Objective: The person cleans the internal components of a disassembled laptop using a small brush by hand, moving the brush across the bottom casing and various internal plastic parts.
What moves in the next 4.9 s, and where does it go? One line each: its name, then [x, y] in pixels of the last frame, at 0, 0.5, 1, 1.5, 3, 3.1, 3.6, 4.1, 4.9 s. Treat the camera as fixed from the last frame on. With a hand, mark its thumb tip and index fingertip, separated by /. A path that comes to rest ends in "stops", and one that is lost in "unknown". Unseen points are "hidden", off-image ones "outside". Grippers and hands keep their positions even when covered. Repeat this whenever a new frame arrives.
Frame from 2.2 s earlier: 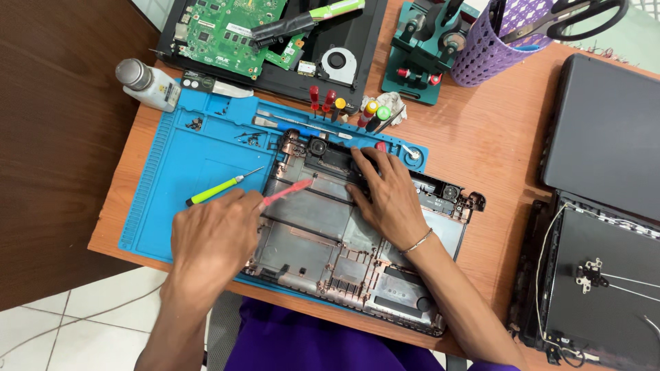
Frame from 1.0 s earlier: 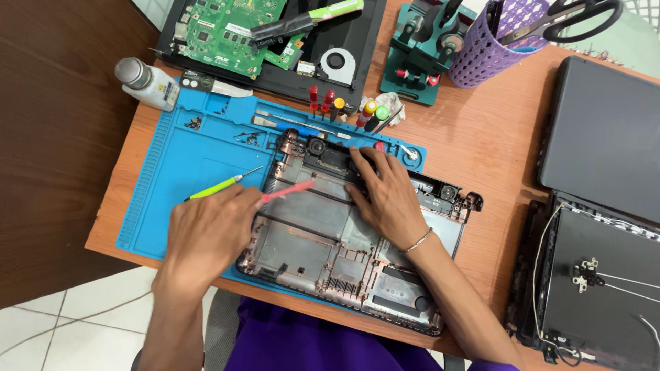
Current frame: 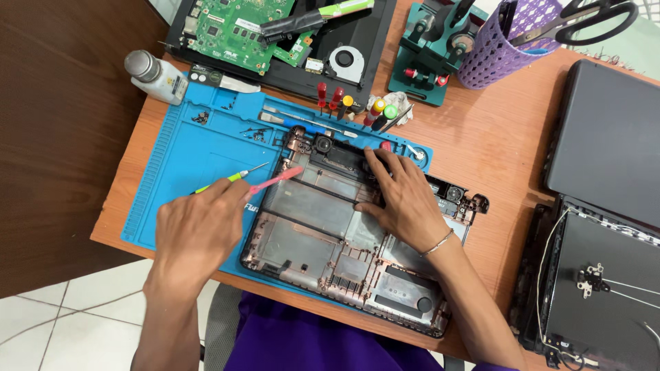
pink toothbrush: [274, 180] [271, 181] [262, 176] [259, 174] [275, 167] [273, 170] [276, 171] [266, 152] [272, 160]
left hand: [243, 198]/[240, 196] [234, 186]/[238, 187] [230, 182]/[224, 188] [226, 183]/[219, 190] [242, 181]/[238, 182] [242, 184]/[238, 186] [233, 184]/[240, 180] [233, 172]/[228, 172] [244, 175]/[239, 177]

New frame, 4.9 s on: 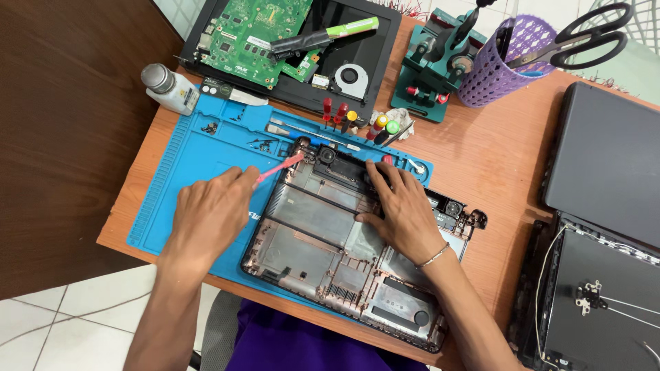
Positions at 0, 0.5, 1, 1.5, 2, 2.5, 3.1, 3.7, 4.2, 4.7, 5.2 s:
pink toothbrush: [277, 168] [278, 158] [284, 157] [287, 155] [285, 151] [285, 152] [290, 166] [292, 174] [295, 169] [305, 166] [302, 168]
left hand: [250, 180]/[244, 183] [250, 174]/[243, 179] [264, 179]/[256, 185] [266, 172]/[260, 178] [267, 166]/[261, 171] [266, 171]/[262, 176] [271, 185]/[267, 185] [266, 193]/[265, 192] [273, 189]/[271, 187] [285, 186]/[283, 187] [281, 188]/[277, 189]

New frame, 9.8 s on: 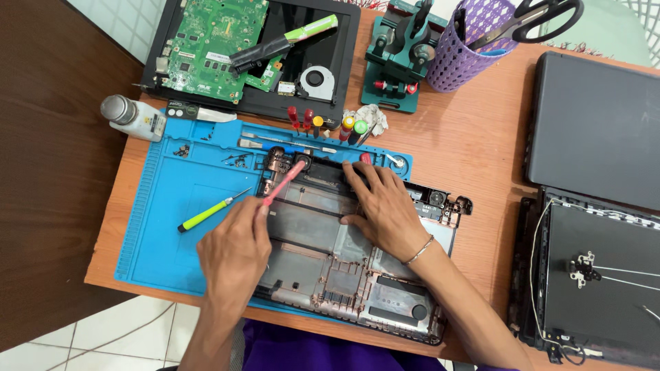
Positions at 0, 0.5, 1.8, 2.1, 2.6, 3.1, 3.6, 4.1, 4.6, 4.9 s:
pink toothbrush: [283, 183] [284, 176] [277, 181] [288, 184] [289, 187] [278, 186] [269, 190] [281, 187] [280, 179] [276, 179]

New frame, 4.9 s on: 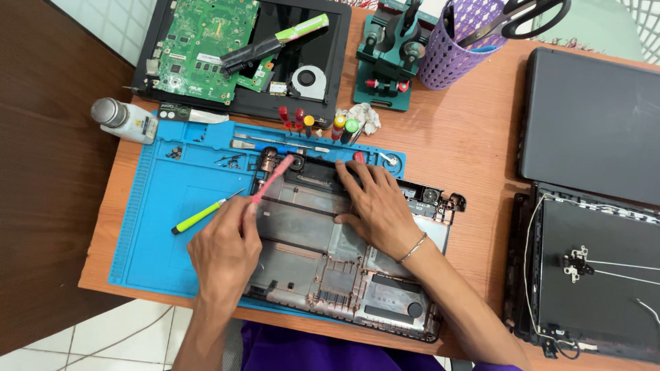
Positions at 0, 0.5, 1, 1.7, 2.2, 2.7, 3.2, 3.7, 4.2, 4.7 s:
pink toothbrush: [271, 179] [274, 178] [281, 179] [278, 175] [281, 179] [300, 188] [288, 180] [272, 173] [273, 214] [291, 212]
left hand: [254, 206]/[253, 205] [254, 204]/[253, 203] [261, 201]/[259, 204] [259, 202]/[256, 204] [266, 205]/[263, 208] [279, 210]/[273, 213] [266, 202]/[262, 204] [255, 196]/[250, 199] [250, 235]/[248, 236] [277, 239]/[272, 240]
right hand: [338, 222]/[340, 161] [337, 223]/[340, 161] [338, 222]/[340, 162] [338, 224]/[341, 162] [338, 223]/[340, 161] [337, 223]/[340, 161] [337, 223]/[340, 161] [339, 225]/[342, 164] [340, 224]/[343, 162] [344, 223]/[351, 172]

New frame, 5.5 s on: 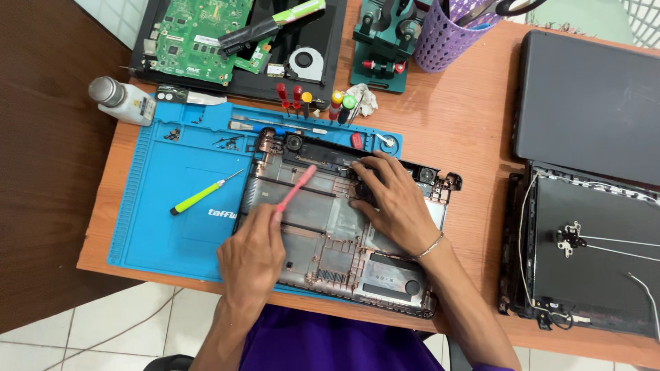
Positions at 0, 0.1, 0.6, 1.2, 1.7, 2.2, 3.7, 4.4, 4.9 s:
pink toothbrush: [295, 190] [312, 194] [319, 197] [325, 209] [333, 215] [335, 219] [347, 248] [371, 216] [396, 209]
left hand: [279, 214]/[276, 218] [291, 217]/[288, 220] [299, 219]/[296, 220] [300, 225]/[296, 226] [305, 231]/[303, 229] [308, 230]/[306, 228] [316, 251]/[316, 245] [341, 226]/[338, 221] [358, 214]/[369, 206]
right hand: [352, 204]/[355, 164] [357, 206]/[360, 163] [372, 213]/[379, 174] [377, 210]/[382, 176] [378, 208]/[384, 174] [379, 209]/[384, 177] [388, 209]/[389, 179] [441, 242]/[456, 215] [433, 245]/[449, 218]

